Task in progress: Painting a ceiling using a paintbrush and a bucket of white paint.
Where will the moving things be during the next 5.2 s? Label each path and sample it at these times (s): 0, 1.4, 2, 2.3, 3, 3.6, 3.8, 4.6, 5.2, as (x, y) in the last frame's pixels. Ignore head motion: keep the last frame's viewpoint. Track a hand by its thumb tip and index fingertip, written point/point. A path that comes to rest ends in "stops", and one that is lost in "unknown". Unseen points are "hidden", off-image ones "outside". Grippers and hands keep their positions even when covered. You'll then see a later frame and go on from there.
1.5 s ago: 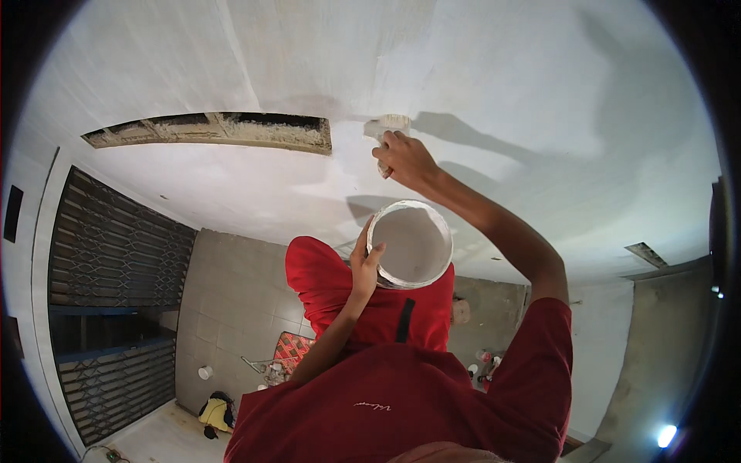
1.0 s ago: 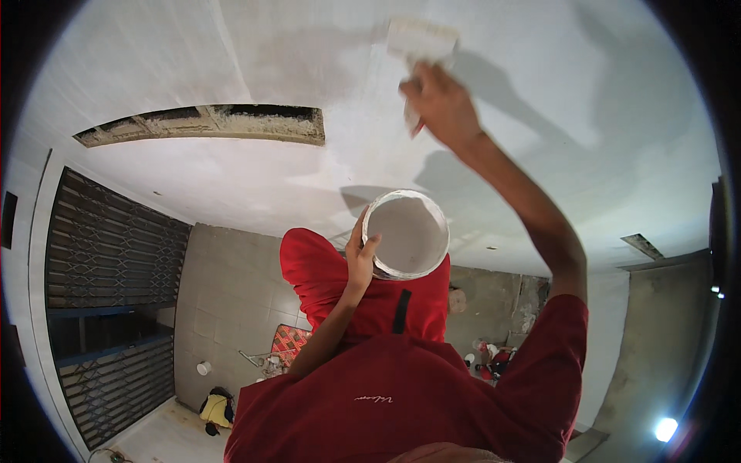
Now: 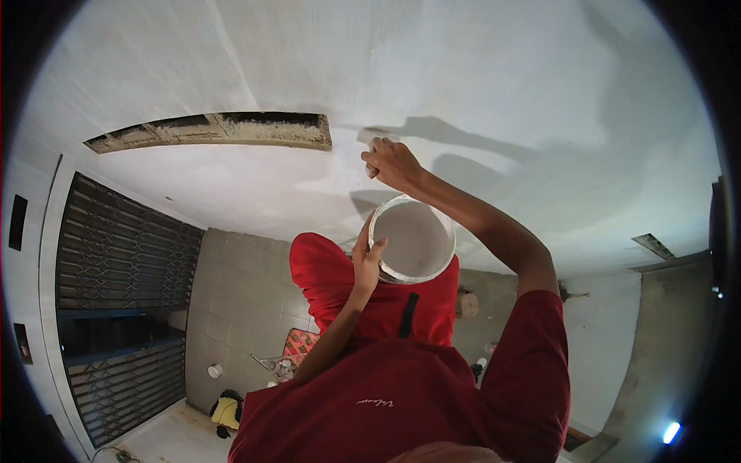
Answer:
wide paintbrush: (375, 150) (392, 63) (446, 86) (399, 141) (379, 49) (365, 140) (414, 155) (396, 233) (444, 236)
right hand: (369, 164)/(374, 158) (384, 93)/(382, 83) (442, 106)/(439, 102) (396, 159)/(393, 154) (375, 36)/(383, 33) (369, 146)/(363, 146) (421, 160)/(421, 158) (403, 234)/(394, 227) (469, 243)/(474, 240)

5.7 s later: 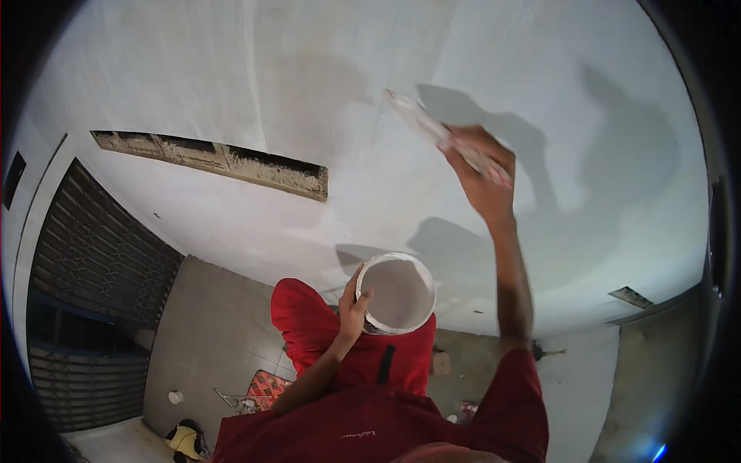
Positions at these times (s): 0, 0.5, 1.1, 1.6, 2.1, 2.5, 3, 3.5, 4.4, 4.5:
wide paintbrush: (438, 132) (416, 38) (388, 104) (372, 147) (380, 62) (398, 36) (367, 154) (384, 109) (424, 13) (410, 108)
right hand: (448, 141)/(448, 135) (427, 70)/(412, 57) outside (371, 167)/(367, 168) (371, 94)/(372, 89) (400, 33)/(400, 33) (364, 176)/(368, 176) outside (411, 41)/(410, 35) (398, 142)/(399, 134)

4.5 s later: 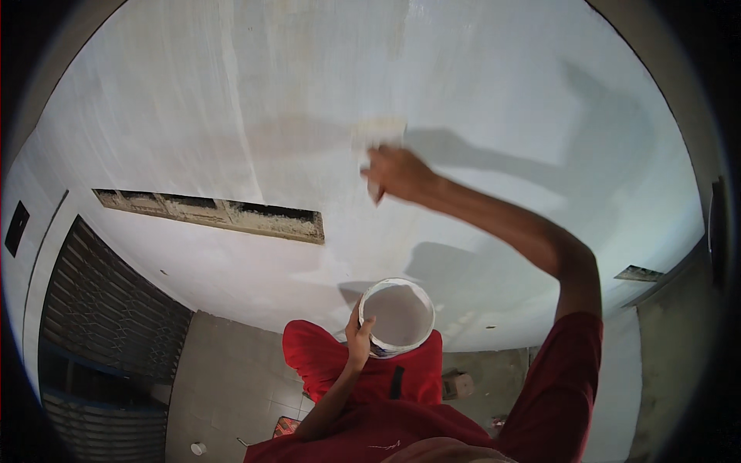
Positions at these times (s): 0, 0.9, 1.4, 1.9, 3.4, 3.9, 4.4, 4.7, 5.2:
wide paintbrush: (377, 147) (368, 201) (422, 292) (388, 315) (434, 316) stops
right hand: (372, 178)/(372, 171) (361, 233)/(371, 224) (430, 288)/(434, 286) (393, 316)/(387, 312) (454, 316)/(451, 314) (451, 310)/(445, 316) (444, 318)/(446, 326) (450, 320)/(448, 328) (451, 321)/(448, 328)

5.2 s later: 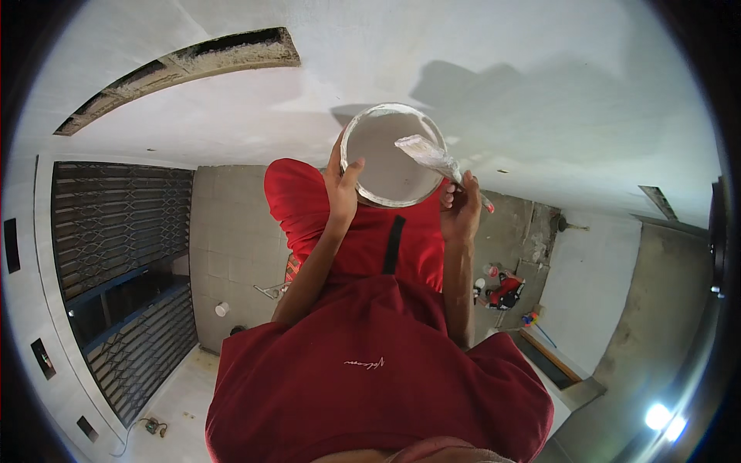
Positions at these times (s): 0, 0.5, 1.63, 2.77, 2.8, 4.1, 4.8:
wide paintbrush: (441, 163) (444, 164) (428, 174) hidden hidden hidden hidden
right hand: (469, 172)/(464, 180) (472, 173)/(466, 179) (458, 182)/(447, 174) unknown

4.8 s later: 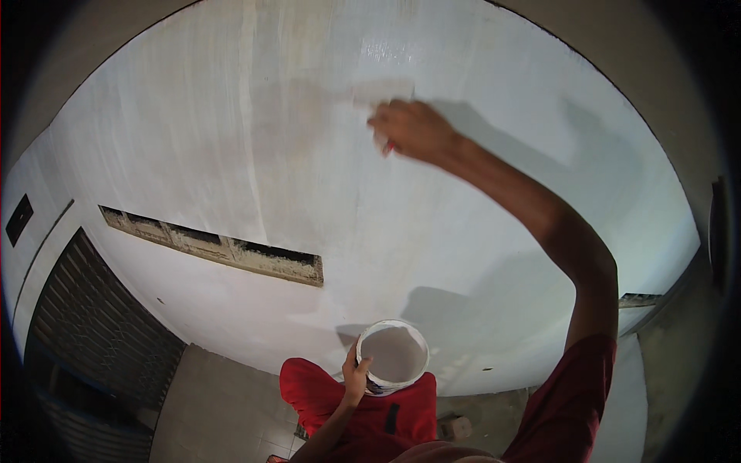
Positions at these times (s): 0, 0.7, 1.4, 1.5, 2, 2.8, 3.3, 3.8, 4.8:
wide paintbrush: (383, 110) (380, 24) (386, 21) (384, 26) (360, 210) (356, 219) (332, 105) (359, 226) (391, 37)
right hand: (390, 138)/(377, 125) (392, 44)/(378, 33) (402, 36)/(388, 22) (381, 35)/(390, 26) (361, 223)/(366, 218) (354, 247)/(357, 236) (332, 97)/(343, 105) (368, 234)/(360, 238) (386, 48)/(393, 36)

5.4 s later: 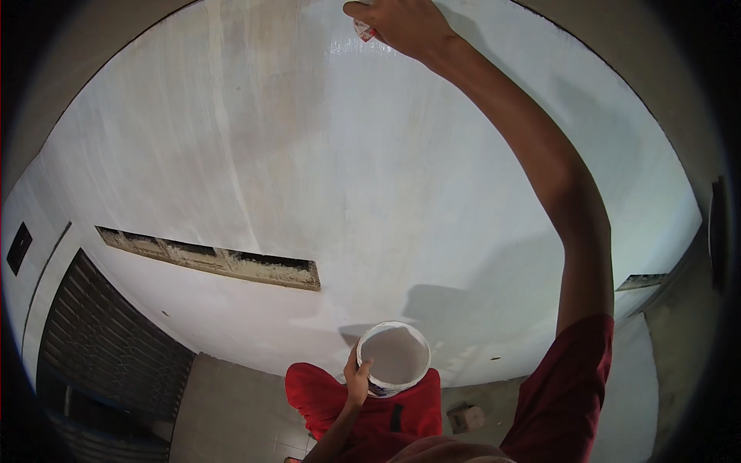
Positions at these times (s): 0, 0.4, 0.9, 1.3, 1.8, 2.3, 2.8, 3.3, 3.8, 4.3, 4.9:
wide paintbrush: (362, 21) (353, 67) (358, 68) (357, 40) (348, 275) (361, 232) (378, 177) (341, 240) (343, 269) (345, 293) (427, 331)
right hand: (358, 26)/(366, 11) (363, 88)/(350, 82) (369, 91)/(359, 92) (356, 70)/(346, 58) (347, 293)/(350, 289) (381, 31)/(403, 38) (368, 216)/(378, 196) (353, 245)/(348, 247) (306, 100)/(313, 94) (348, 305)/(348, 304) (453, 332)/(451, 329)

